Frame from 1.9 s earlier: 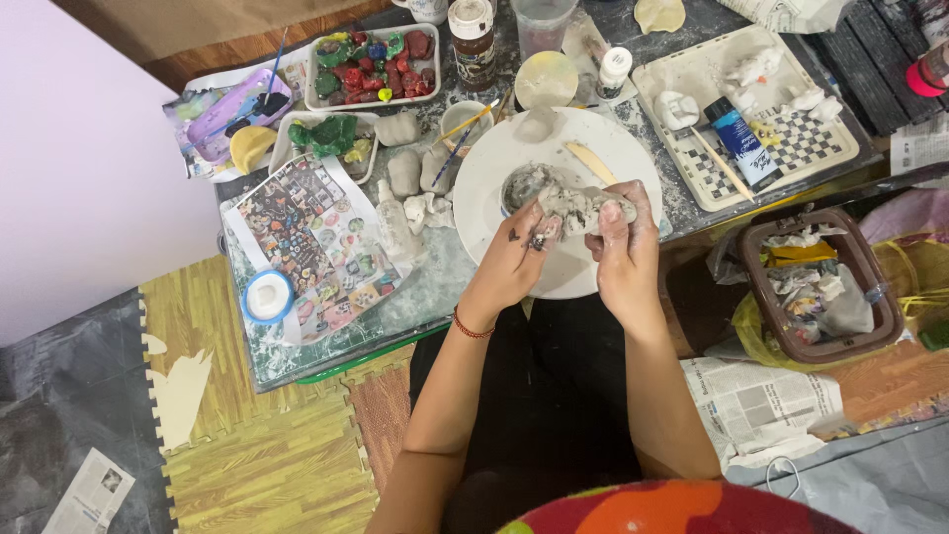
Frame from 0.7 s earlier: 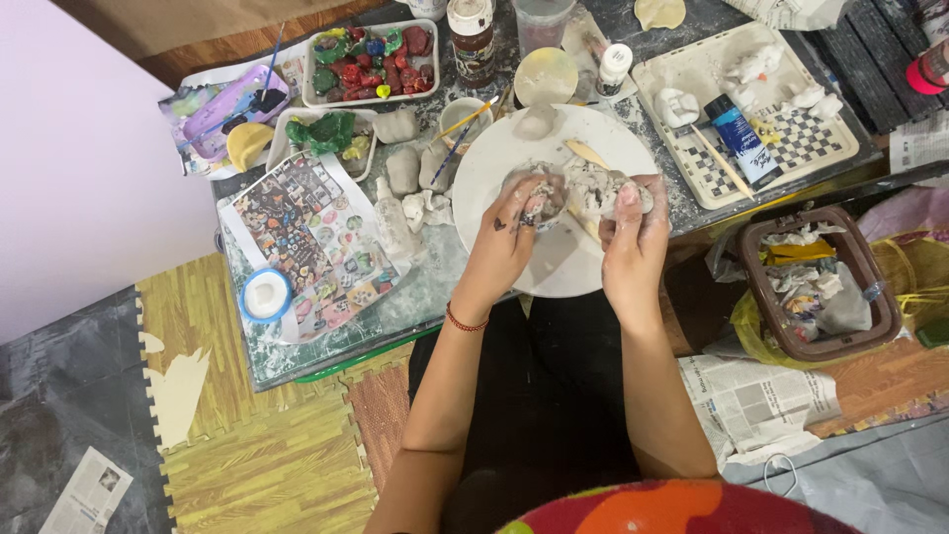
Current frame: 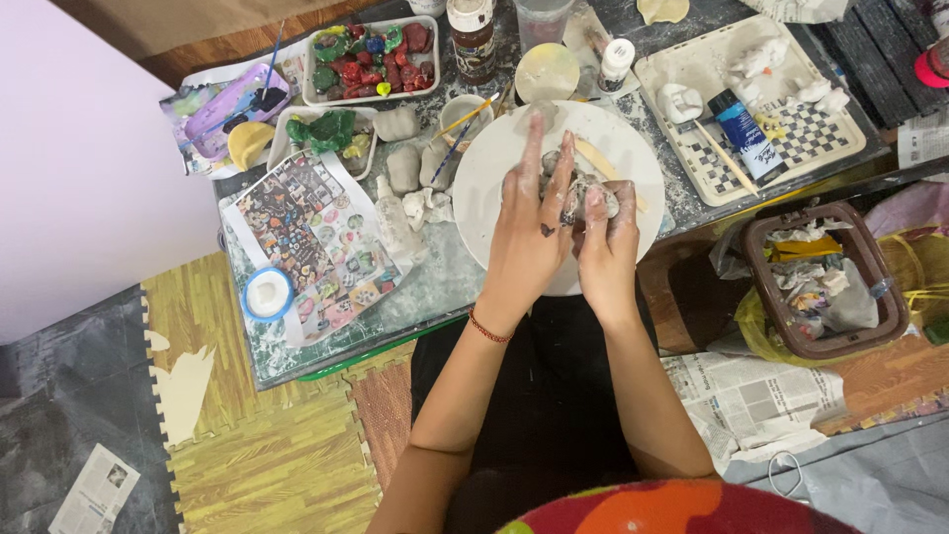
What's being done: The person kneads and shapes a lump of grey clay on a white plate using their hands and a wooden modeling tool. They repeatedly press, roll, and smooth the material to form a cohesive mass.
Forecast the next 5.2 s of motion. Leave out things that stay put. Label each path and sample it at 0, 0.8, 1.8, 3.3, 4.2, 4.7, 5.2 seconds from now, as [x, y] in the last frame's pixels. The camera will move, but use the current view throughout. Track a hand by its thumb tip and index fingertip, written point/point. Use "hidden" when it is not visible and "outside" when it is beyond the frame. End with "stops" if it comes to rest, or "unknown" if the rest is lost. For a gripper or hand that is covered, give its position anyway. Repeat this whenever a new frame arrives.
large grey clay lump: [581, 199] [574, 206] [560, 198] [562, 221] [539, 189] [559, 162] [590, 216]
left hand: [563, 217]/[572, 136] [564, 199]/[561, 141] [553, 198]/[549, 168] [563, 211]/[556, 159] [516, 130]/[523, 191] [482, 148]/[562, 118] [585, 204]/[578, 193]
right hand: [595, 192]/[590, 199] [592, 186]/[600, 212] [570, 194]/[582, 202] [578, 199]/[559, 209] [606, 174]/[626, 158] [540, 189]/[590, 133] [594, 211]/[588, 203]

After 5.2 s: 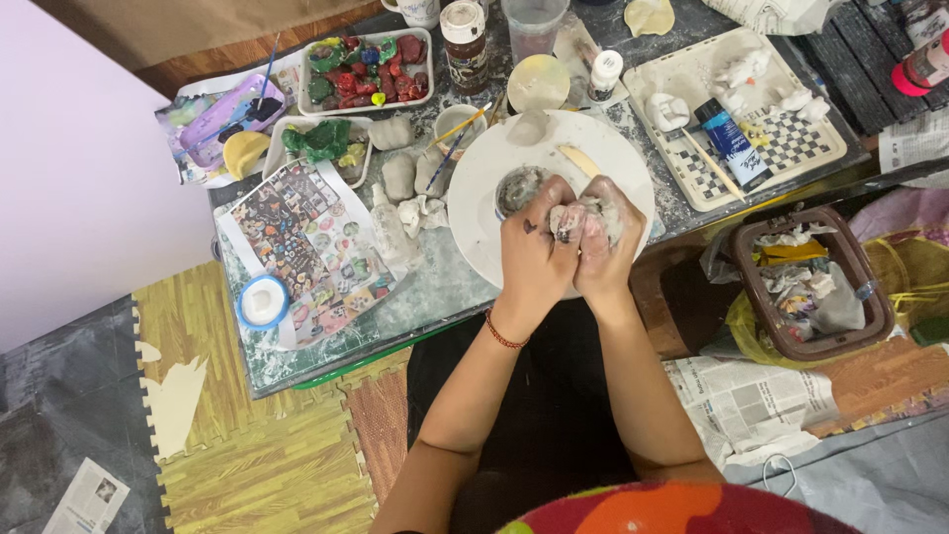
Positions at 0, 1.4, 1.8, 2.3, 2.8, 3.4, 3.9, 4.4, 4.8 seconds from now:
large grey clay lump: [586, 221] [556, 220] [536, 226] [550, 229] [569, 234] [529, 229] [524, 238] [574, 223] [580, 236]
left hand: [580, 210]/[574, 199] [538, 208]/[577, 145] [485, 180]/[526, 199] [489, 183]/[519, 234] [550, 205]/[577, 196] [495, 189]/[523, 223] [484, 178]/[515, 220] [542, 222]/[553, 212] [577, 248]/[572, 237]
right hand: [589, 217]/[583, 208] [593, 143]/[616, 129] [583, 199]/[591, 167] [628, 185]/[591, 183] [624, 165]/[603, 174] [639, 194]/[629, 197] [556, 245]/[590, 192] [549, 258]/[591, 202] [598, 249]/[600, 219]

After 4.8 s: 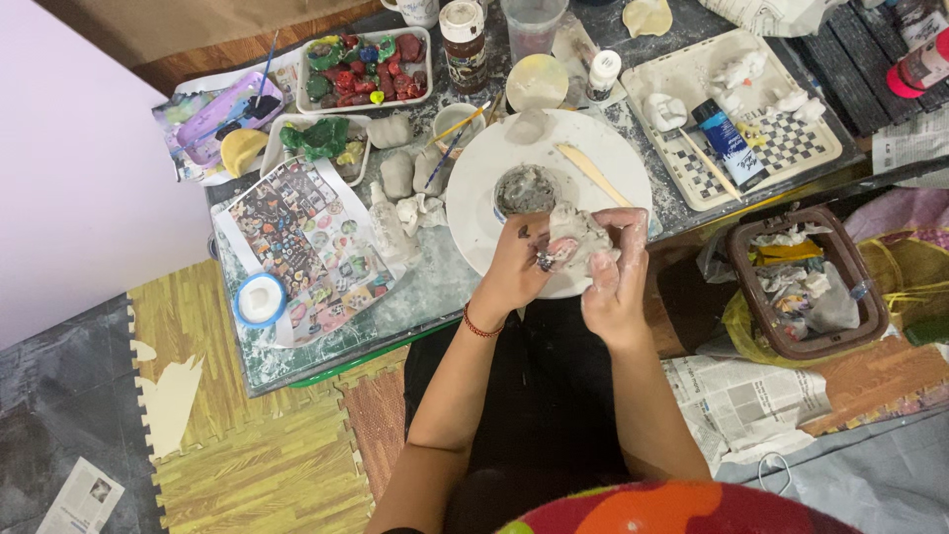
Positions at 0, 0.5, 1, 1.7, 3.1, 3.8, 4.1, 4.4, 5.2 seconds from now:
large grey clay lump: [580, 236] [601, 238] [611, 246] [597, 236] [603, 210] [599, 215] [595, 211] [581, 210] [570, 229]
left hand: [576, 248]/[571, 237] [594, 253]/[601, 234] [585, 267]/[607, 240] [580, 249]/[587, 220] [587, 208]/[589, 156] [569, 204]/[557, 157] [590, 228]/[579, 166] [567, 212]/[569, 175] [568, 214]/[558, 209]
right hand: [598, 248]/[600, 219] [605, 245]/[591, 226] [623, 262]/[633, 236] [597, 255]/[593, 235] [602, 225]/[606, 206] [604, 223]/[604, 220] [613, 206]/[611, 204] [590, 221]/[608, 200] [594, 203]/[591, 215]

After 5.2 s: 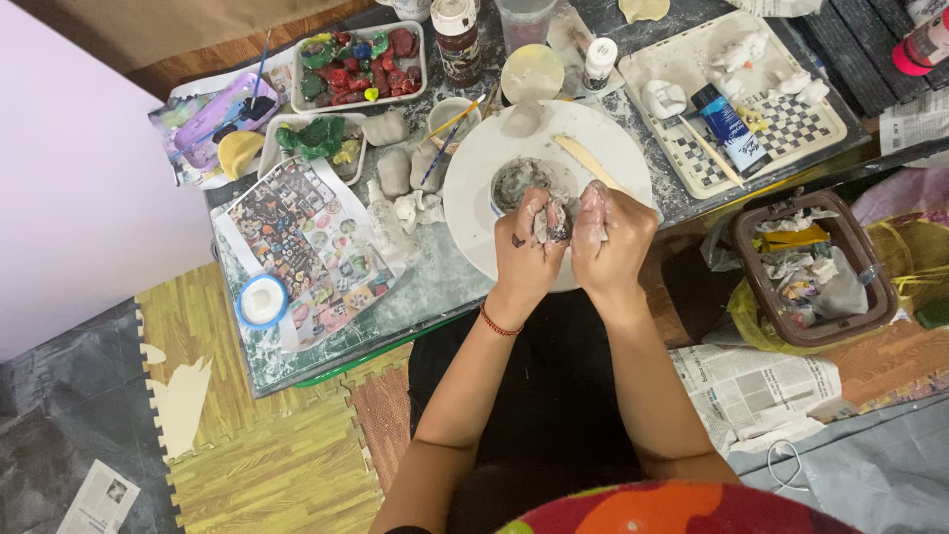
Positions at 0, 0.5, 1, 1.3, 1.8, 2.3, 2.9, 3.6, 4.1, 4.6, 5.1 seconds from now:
large grey clay lump: [565, 223] [566, 221] [551, 228] [492, 215] [433, 188] [449, 200] [518, 201] [455, 208] [511, 209] [529, 224] [461, 193]
wooden spatula-shaped modeling tool: hidden hidden [577, 220] [577, 220] [605, 200] [606, 202] [581, 240] [599, 258] [614, 253] [648, 239] [635, 217]
left hand: [563, 207]/[553, 202] [502, 184]/[558, 166] [539, 181]/[563, 206] [466, 165]/[489, 207] [462, 184]/[438, 169] [484, 196]/[471, 182] [576, 220]/[514, 164] [501, 192]/[441, 167] [518, 210]/[485, 133] [533, 255]/[530, 178] [492, 205]/[447, 145]
right hand: [588, 196]/[586, 207] [594, 204]/[588, 208] [569, 228]/[618, 175] [590, 197]/[605, 190] [618, 209]/[624, 212] [629, 203]/[621, 199] [610, 256]/[607, 243] [639, 272]/[640, 266] [647, 267]/[645, 264] [675, 256]/[672, 254] [653, 259]/[658, 229]

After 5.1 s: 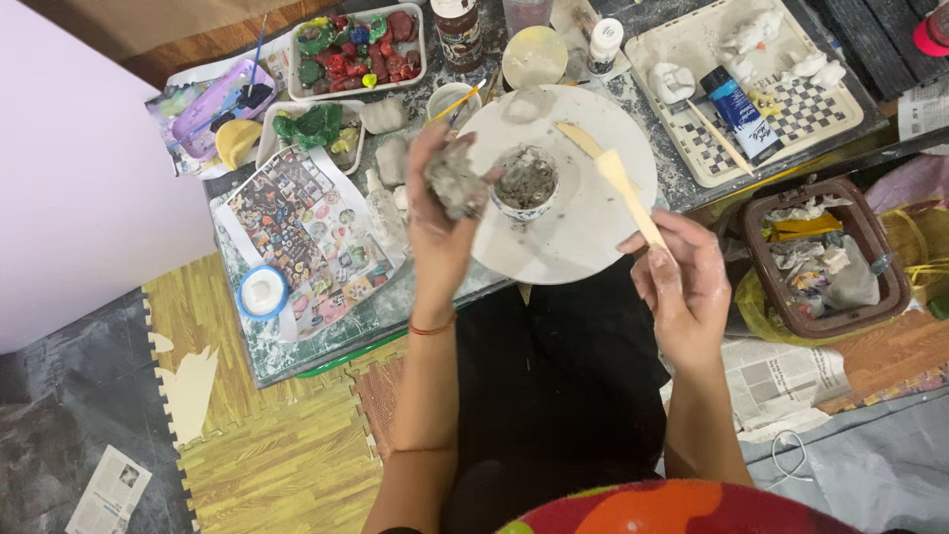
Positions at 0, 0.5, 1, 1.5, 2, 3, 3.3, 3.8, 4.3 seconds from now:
large grey clay lump: [455, 181] [607, 236] [598, 217] [588, 197] stops
wooden spatula-shaped modeling tool: [635, 206] [718, 199] [686, 195] [584, 195] [564, 203] [616, 249] [644, 231] [641, 233] [629, 196]
small blue and white cup of clay: [523, 182] [523, 182] [523, 182] [528, 192] [522, 204] [568, 270] [574, 273] [576, 238] [553, 206]
small crumbly pale clay piece: hidden hidden hidden hidden hidden hidden hidden [580, 246] [559, 194]
left hand: [491, 194]/[444, 132] [630, 255]/[632, 202] [603, 243]/[619, 196] [560, 226]/[493, 152] [556, 240]/[508, 168] [572, 311]/[577, 228] [575, 315]/[582, 231] [588, 279]/[567, 201] [583, 240]/[524, 164]
right hand: [655, 250]/[662, 220] [736, 213]/[749, 216] [701, 211]/[716, 205] [599, 215]/[601, 199] [573, 221]/[569, 203] [626, 246]/[628, 245] [662, 205]/[648, 230] [669, 210]/[650, 223] [660, 183]/[637, 191]

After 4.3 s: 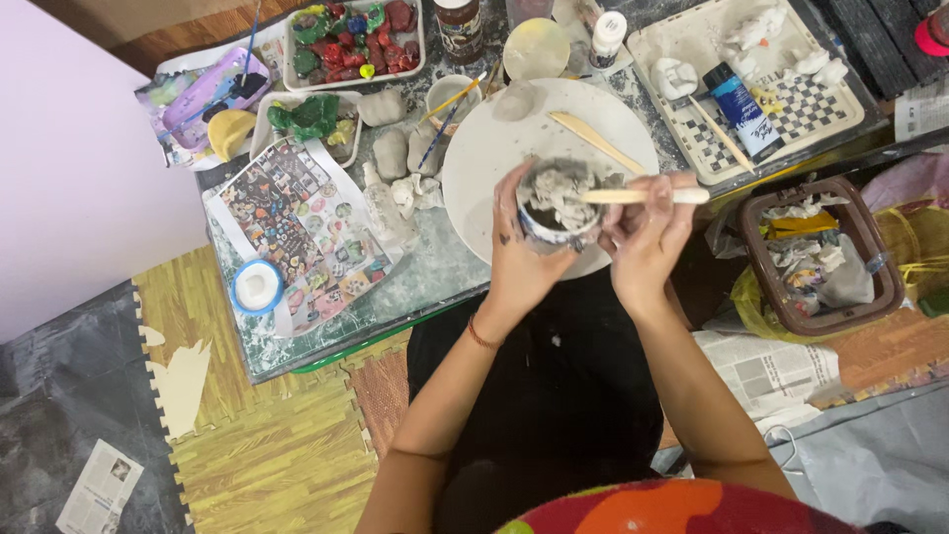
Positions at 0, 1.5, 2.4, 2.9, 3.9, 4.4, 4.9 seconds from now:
wooden spatula-shaped modeling tool: [635, 196] [672, 212] [661, 210] [639, 216] [602, 228] [638, 221] [594, 171]
small blue and white cup of clay: [558, 206] [517, 161] stops
small crumbly pale clay piece: [564, 193] [605, 191] [599, 173] [586, 188] [578, 206] [575, 200] [537, 194]
left hand: [587, 240]/[529, 162] [518, 236]/[520, 215] [560, 199]/[577, 208] [559, 163]/[607, 147] [551, 170]/[570, 195] [542, 159]/[579, 190] [523, 156]/[540, 148]
right hand: [666, 183]/[643, 191] [700, 207]/[680, 210] [681, 217]/[669, 202] [661, 225]/[651, 219] [629, 248]/[625, 233] [677, 241]/[674, 226] [623, 211]/[619, 178]

